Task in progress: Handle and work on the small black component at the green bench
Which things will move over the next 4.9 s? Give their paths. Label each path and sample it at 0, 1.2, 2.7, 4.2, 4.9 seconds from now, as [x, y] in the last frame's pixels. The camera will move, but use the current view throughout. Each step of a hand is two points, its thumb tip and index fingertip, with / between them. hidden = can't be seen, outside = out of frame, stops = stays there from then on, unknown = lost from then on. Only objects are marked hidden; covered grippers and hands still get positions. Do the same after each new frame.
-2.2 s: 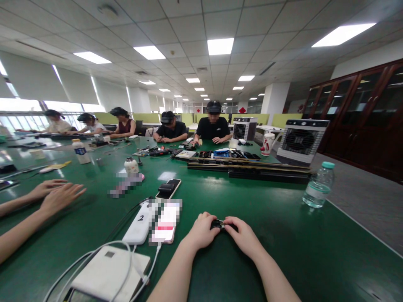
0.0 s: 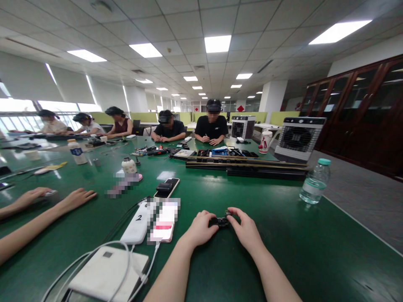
tiny metal insert: [228, 214] [230, 215] [221, 221] stops
right hand: [229, 215]/[227, 210] [231, 217]/[228, 212] [225, 226]/[222, 218] stops

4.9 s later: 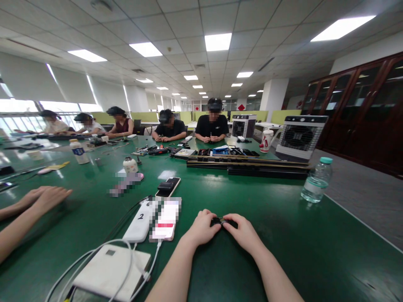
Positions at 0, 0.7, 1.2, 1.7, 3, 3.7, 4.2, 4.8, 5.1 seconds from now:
tiny metal insert: [222, 219] [227, 215] [238, 206] [244, 203] [225, 221] stops
right hand: [225, 223]/[222, 219] [229, 217]/[226, 213] [239, 209]/[238, 204] [245, 206]/[244, 199] [227, 224]/[223, 219] [225, 226]/[221, 221] [225, 231]/[222, 223] [229, 229]/[224, 219] [228, 228]/[224, 217]

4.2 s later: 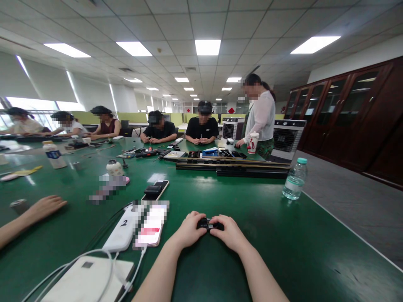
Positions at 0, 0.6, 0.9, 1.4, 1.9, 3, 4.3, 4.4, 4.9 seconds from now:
tiny metal insert: [210, 223] [213, 221] [211, 221] [211, 222] [211, 221] [227, 205] [220, 214] [218, 216] [212, 220]
right hand: [212, 232]/[209, 224] [215, 229]/[211, 219] [214, 228]/[211, 218] [213, 226]/[211, 222] [214, 227]/[212, 223] [229, 208]/[228, 202] [221, 217]/[218, 212] [220, 219]/[216, 212] [214, 224]/[212, 218]

